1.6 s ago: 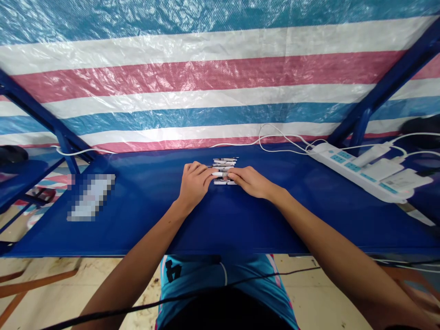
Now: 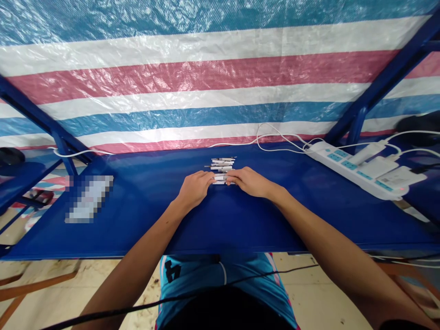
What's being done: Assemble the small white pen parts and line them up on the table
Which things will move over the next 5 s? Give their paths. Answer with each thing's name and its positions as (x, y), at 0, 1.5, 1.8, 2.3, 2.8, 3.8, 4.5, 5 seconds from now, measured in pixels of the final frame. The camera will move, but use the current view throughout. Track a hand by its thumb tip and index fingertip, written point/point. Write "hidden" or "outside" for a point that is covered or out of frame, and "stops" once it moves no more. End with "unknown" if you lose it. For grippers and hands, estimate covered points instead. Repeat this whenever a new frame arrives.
white pen barrel: (218, 178) (211, 175) stops
right hand: (225, 177)/(226, 188) (223, 170)/(226, 179) (224, 171)/(228, 180) (225, 175)/(225, 171) (251, 171)/(245, 175) (234, 159)/(233, 172) (225, 173)/(227, 174) (224, 171)/(228, 181)

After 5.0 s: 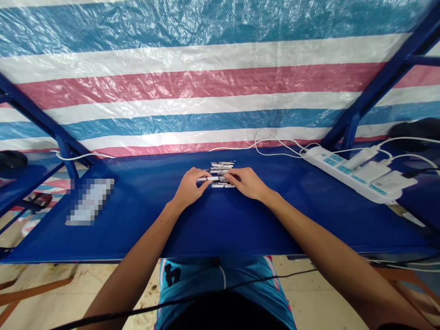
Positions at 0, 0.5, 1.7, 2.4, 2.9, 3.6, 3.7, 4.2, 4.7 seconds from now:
white pen barrel: (209, 179) (209, 178) (209, 187) stops
left hand: (211, 178)/(212, 180) (211, 178)/(212, 180) (213, 188)/(214, 188) (211, 191)/(212, 191) stops
right hand: (223, 175)/(227, 184) (224, 181)/(225, 180) (232, 187)/(232, 190) (236, 191)/(238, 195) (238, 190)/(240, 194) (234, 191)/(240, 194) stops

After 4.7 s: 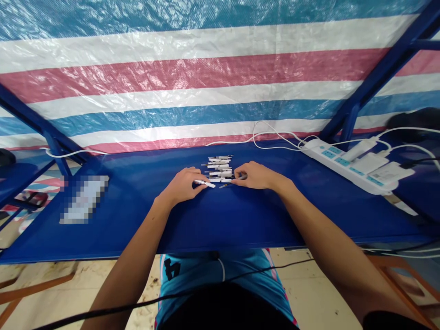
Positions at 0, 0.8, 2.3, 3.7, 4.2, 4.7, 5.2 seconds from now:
white pen barrel: (205, 183) (207, 182) (208, 182) (219, 198) stops
left hand: (206, 184)/(210, 185) (205, 183)/(209, 183) (209, 184)/(215, 183) (220, 198)/(222, 200) (220, 187)/(218, 194) (217, 180)/(218, 179) (212, 177)/(212, 181)
right hand: (230, 183)/(239, 186) (230, 182)/(239, 185) (232, 183)/(241, 185) (233, 181)/(243, 185) (233, 181)/(243, 185) (226, 178)/(234, 183) (223, 177)/(223, 181)

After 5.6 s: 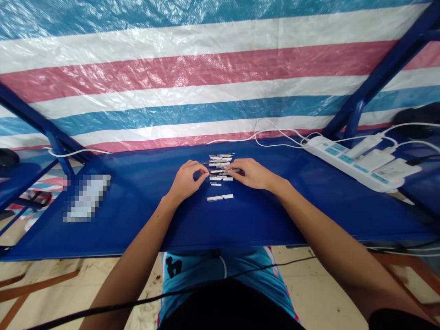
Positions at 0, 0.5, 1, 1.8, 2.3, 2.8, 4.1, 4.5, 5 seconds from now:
thin pen refill: (217, 172) (215, 176) (212, 179) (211, 184) (210, 184) (210, 182) (208, 181) (213, 181) (219, 186)
left hand: (207, 172)/(207, 176) (203, 177)/(203, 180) (201, 178)/(199, 181) (200, 180)/(196, 185) (202, 178)/(197, 182) (202, 174)/(197, 179) (201, 169)/(194, 177) (205, 170)/(198, 177) (209, 180)/(205, 184)
right hand: (228, 173)/(222, 175) (229, 179)/(223, 181) (230, 181)/(225, 182) (232, 183)/(225, 185) (231, 182)/(225, 185) (231, 182)/(226, 184) (231, 180)/(227, 184) (229, 175)/(226, 177) (228, 175)/(224, 175)

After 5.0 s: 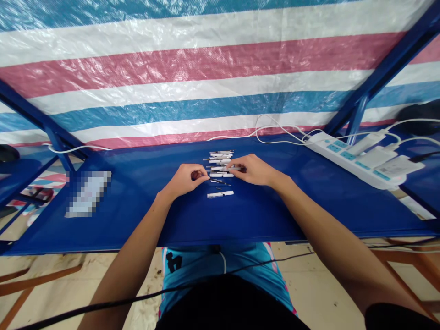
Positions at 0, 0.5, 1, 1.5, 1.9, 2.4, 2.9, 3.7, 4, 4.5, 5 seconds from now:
white pen barrel: (220, 194) (220, 194) (220, 194) (221, 194) (221, 193) (221, 191) (221, 188) (221, 187) stops
left hand: (210, 176)/(205, 181) (213, 183)/(209, 186) (215, 186)/(207, 188) (224, 198)/(211, 185) (223, 197)/(212, 185) (223, 192)/(211, 184) (222, 191)/(211, 185) (223, 189)/(211, 184) (223, 187)/(211, 183) (221, 180)/(213, 178) (200, 172)/(194, 159)
right hand: (228, 172)/(224, 172) (229, 173)/(219, 172) (225, 180)/(228, 181) (224, 184)/(229, 182) (224, 185)/(229, 183) (226, 171)/(230, 174) (227, 170)/(229, 173) (228, 170)/(229, 174) (228, 169)/(229, 173) (235, 157)/(237, 161) (237, 182)/(236, 156)

